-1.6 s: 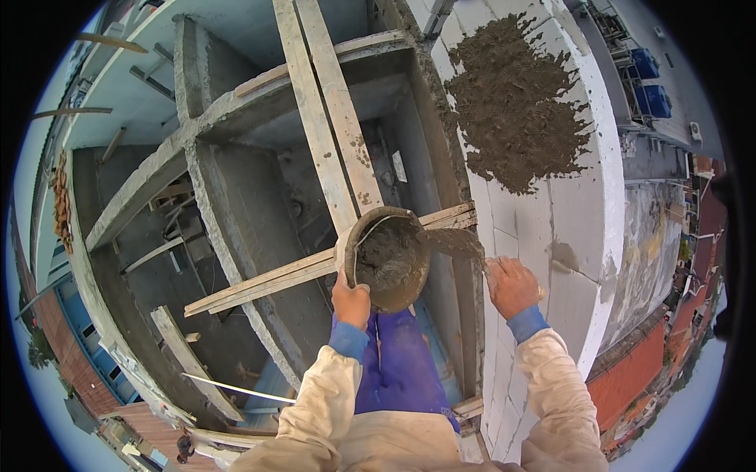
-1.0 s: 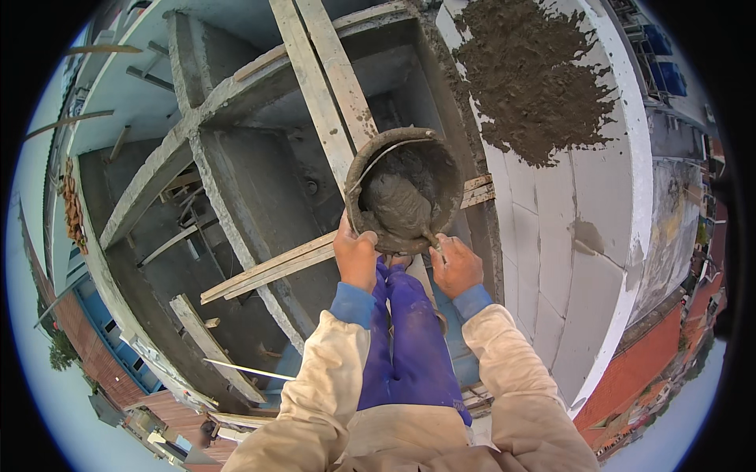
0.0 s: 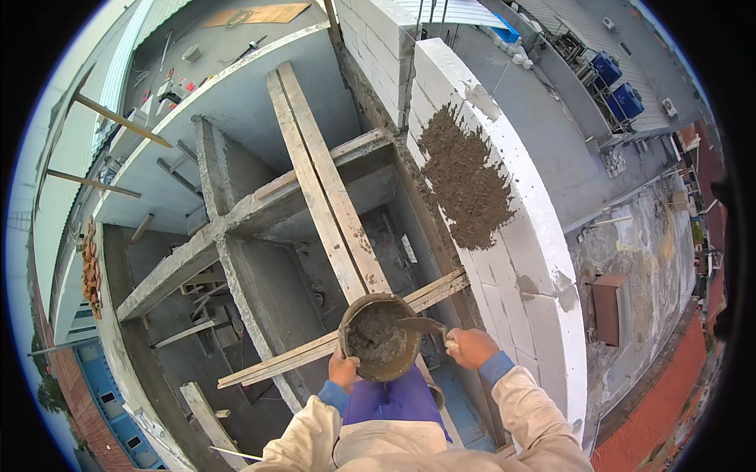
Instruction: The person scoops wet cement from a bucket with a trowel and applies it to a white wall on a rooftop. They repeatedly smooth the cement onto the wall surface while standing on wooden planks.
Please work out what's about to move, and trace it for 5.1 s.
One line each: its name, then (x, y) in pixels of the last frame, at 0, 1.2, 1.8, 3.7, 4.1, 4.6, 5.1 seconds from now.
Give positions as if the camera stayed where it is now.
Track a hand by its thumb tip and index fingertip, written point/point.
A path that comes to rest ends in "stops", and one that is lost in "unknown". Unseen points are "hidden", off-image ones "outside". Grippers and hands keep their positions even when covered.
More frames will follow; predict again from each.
dark cement bucket: (379, 336) (413, 329) (418, 330) (445, 330) (446, 340) (449, 346) (459, 360)
wooden-handled trowel: (430, 327) (423, 329) (428, 320) (443, 337) (449, 334) (444, 355) (457, 374)
left hand: (357, 363)/(352, 335) (384, 360)/(375, 318) (375, 354)/(381, 320) (407, 356)/(412, 326) (408, 364)/(413, 330) (408, 361)/(418, 333) (421, 363)/(436, 342)
right hand: (452, 344)/(455, 335) (442, 341)/(452, 340) (436, 344)/(444, 340) (458, 350)/(463, 352) (460, 354)/(466, 354) (464, 370)/(466, 369) (460, 394)/(462, 396)

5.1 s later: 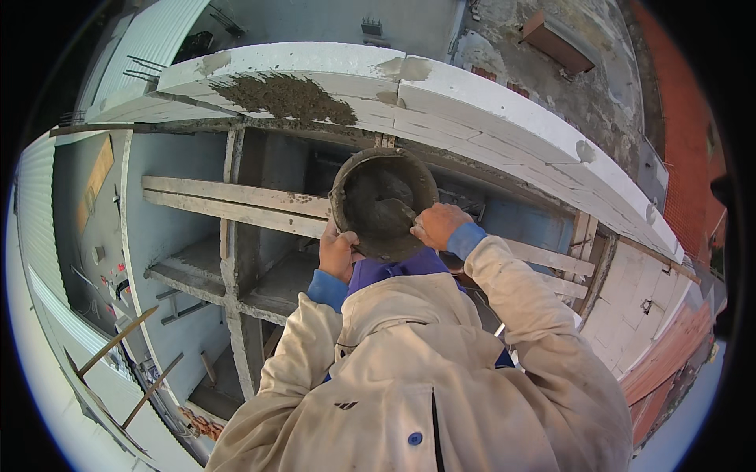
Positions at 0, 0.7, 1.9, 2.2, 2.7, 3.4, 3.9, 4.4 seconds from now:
dark cement bucket: (384, 204) (375, 195) (362, 255) (363, 221) (334, 202) (358, 246) (336, 204) (331, 238)
wooden-handled trowel: (398, 214) (390, 209) (365, 127) (377, 174) (352, 205) (374, 115) (366, 211) (344, 199)
left hand: (354, 237)/(353, 212) (363, 232)/(337, 199) (375, 276)/(358, 274) (373, 244)/(353, 242) (346, 233)/(325, 227) (367, 270)/(346, 265) (348, 237)/(319, 228) (345, 268)/(323, 261)
right hand: (416, 225)/(428, 223) (415, 223)/(423, 210) (377, 135)/(384, 132) (402, 170)/(393, 161) (378, 208)/(374, 199) (401, 124)/(397, 113) (390, 204)/(382, 195) (365, 184)/(367, 179)

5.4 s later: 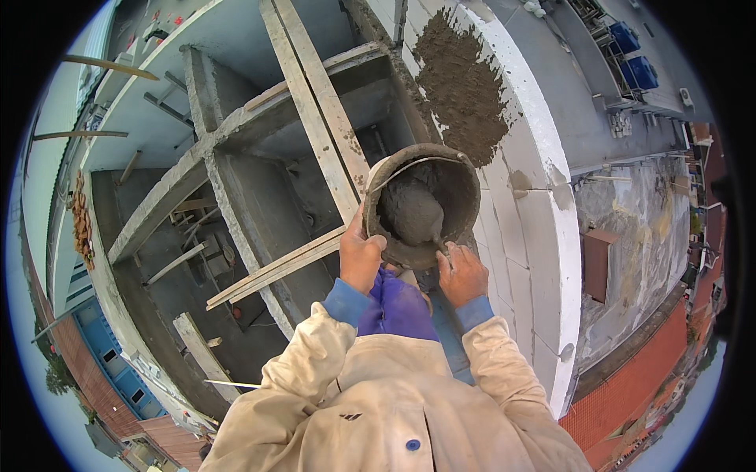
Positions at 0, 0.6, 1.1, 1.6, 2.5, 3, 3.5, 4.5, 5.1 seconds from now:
dark cement bucket: (422, 204) (347, 249) (417, 236) (397, 214) (305, 223) (398, 210) (487, 298) (499, 319) (484, 331)
wooden-handled trowel: (422, 219) (470, 196) (461, 229) (407, 225) (478, 323) (460, 362) (500, 305) (506, 336) (472, 344)
left hand: (382, 241)/(374, 197) (324, 279)/(313, 247) (382, 257)/(374, 214) (356, 245)/(348, 203) (290, 238)/(293, 243) (367, 209)/(371, 201) (467, 282)/(491, 265) (494, 301)/(509, 291) (481, 307)/(500, 299)
right hand: (439, 257)/(448, 246) (482, 194)/(481, 201) (479, 257)/(484, 245) (436, 259)/(441, 244) (469, 341)/(465, 345) (432, 378)/(431, 376) (486, 315)/(485, 312) (481, 337)/(474, 335) (452, 341)/(438, 346)

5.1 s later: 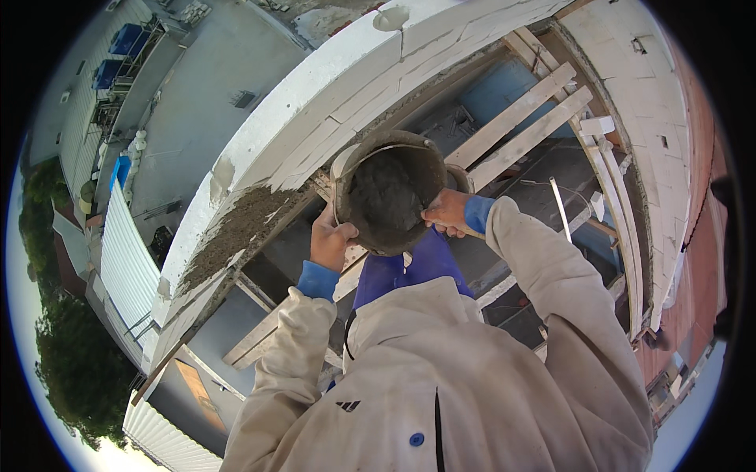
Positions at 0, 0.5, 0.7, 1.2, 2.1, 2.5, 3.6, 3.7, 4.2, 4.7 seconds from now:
dark cement bucket: (389, 191) (369, 206) (375, 198) (406, 187) (390, 165) (416, 165) (383, 189) (374, 196) (408, 207) (478, 195)
wooden-handled trowel: (404, 209) (374, 209) (391, 200) (421, 184) (445, 144) (445, 144) (445, 144) (445, 144) (430, 200) (512, 205)
reddish-brown bucket: (456, 182) (456, 182) (456, 182) (456, 182) (449, 192) (472, 201) (515, 154) stops
left hand: (352, 228)/(346, 189) (334, 251)/(332, 218) (342, 239)/(338, 208) (369, 213)/(370, 186) (373, 186)/(367, 174) (402, 183)/(393, 169) (367, 208)/(360, 194) (360, 216)/(352, 203) (387, 236)/(378, 214) (442, 216)/(432, 176)
right hand: (419, 213)/(432, 225) (379, 212)/(368, 228) (405, 232)/(412, 239) (419, 207)/(427, 210) (449, 219)/(446, 220) (471, 236)/(468, 238) (510, 171)/(506, 168) (504, 170)/(498, 166) (440, 217)/(455, 209) (534, 225)/(544, 221)

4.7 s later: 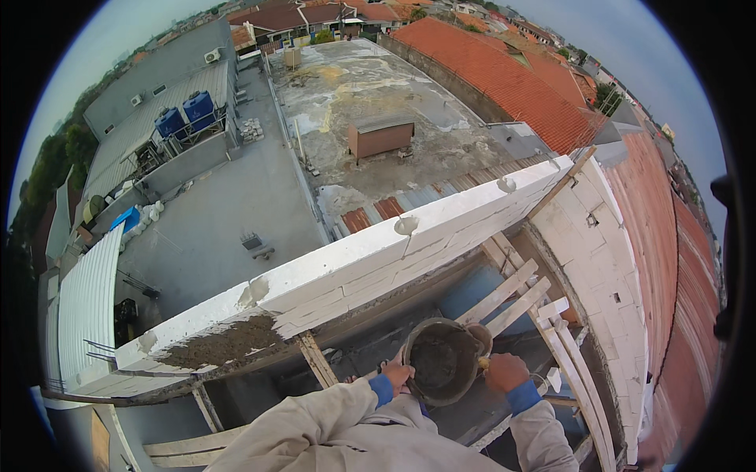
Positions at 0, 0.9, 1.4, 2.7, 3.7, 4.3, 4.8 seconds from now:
dark cement bucket: (441, 361) (446, 381) (428, 378) (417, 392) (423, 382) stops
wooden-handled trowel: (465, 362) (446, 372) (452, 369) (426, 402) (421, 385) (441, 376) (422, 401)
left hand: (411, 374)/(407, 346) (419, 385)/(419, 363) (395, 387)/(395, 361) (380, 399)/(389, 376) (388, 390)/(397, 369) (395, 389)/(404, 370) (390, 390)/(398, 373)
right hand: (481, 374)/(490, 371) (460, 367)/(464, 364) (467, 380)/(471, 376) (447, 408)/(446, 411) (432, 400)/(437, 396) (455, 382)/(461, 379) (431, 407)/(432, 409)

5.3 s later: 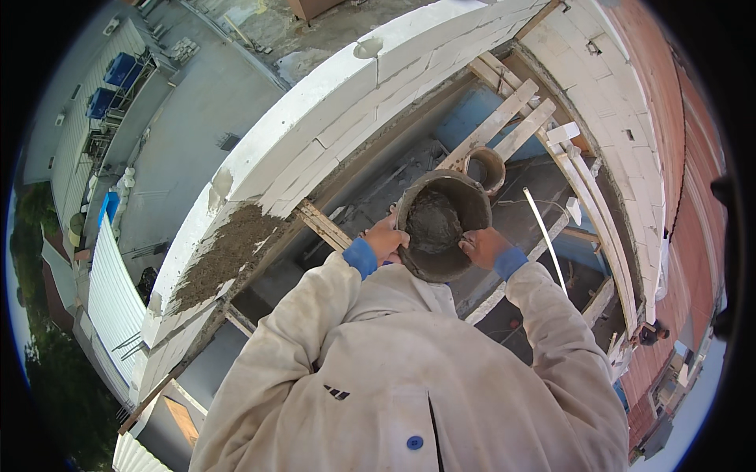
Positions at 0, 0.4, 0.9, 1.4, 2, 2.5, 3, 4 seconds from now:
wooden-handled trowel: (451, 232) (459, 217) (451, 209) (442, 247) (451, 222) (449, 217) (448, 214) (450, 221)
left hand: (406, 240)/(410, 215) (408, 238)/(413, 212) (417, 234)/(420, 201) (411, 239)/(416, 209) (407, 233)/(409, 202) (413, 234)/(409, 205) (417, 224)/(418, 207) (421, 226)/(418, 211)
right hand: (462, 241)/(467, 239) (475, 220)/(481, 217) (475, 213)/(480, 210) (460, 255)/(463, 265) (465, 235)/(470, 231) (456, 228)/(464, 226) (456, 224)/(467, 218) (472, 229)/(483, 225)

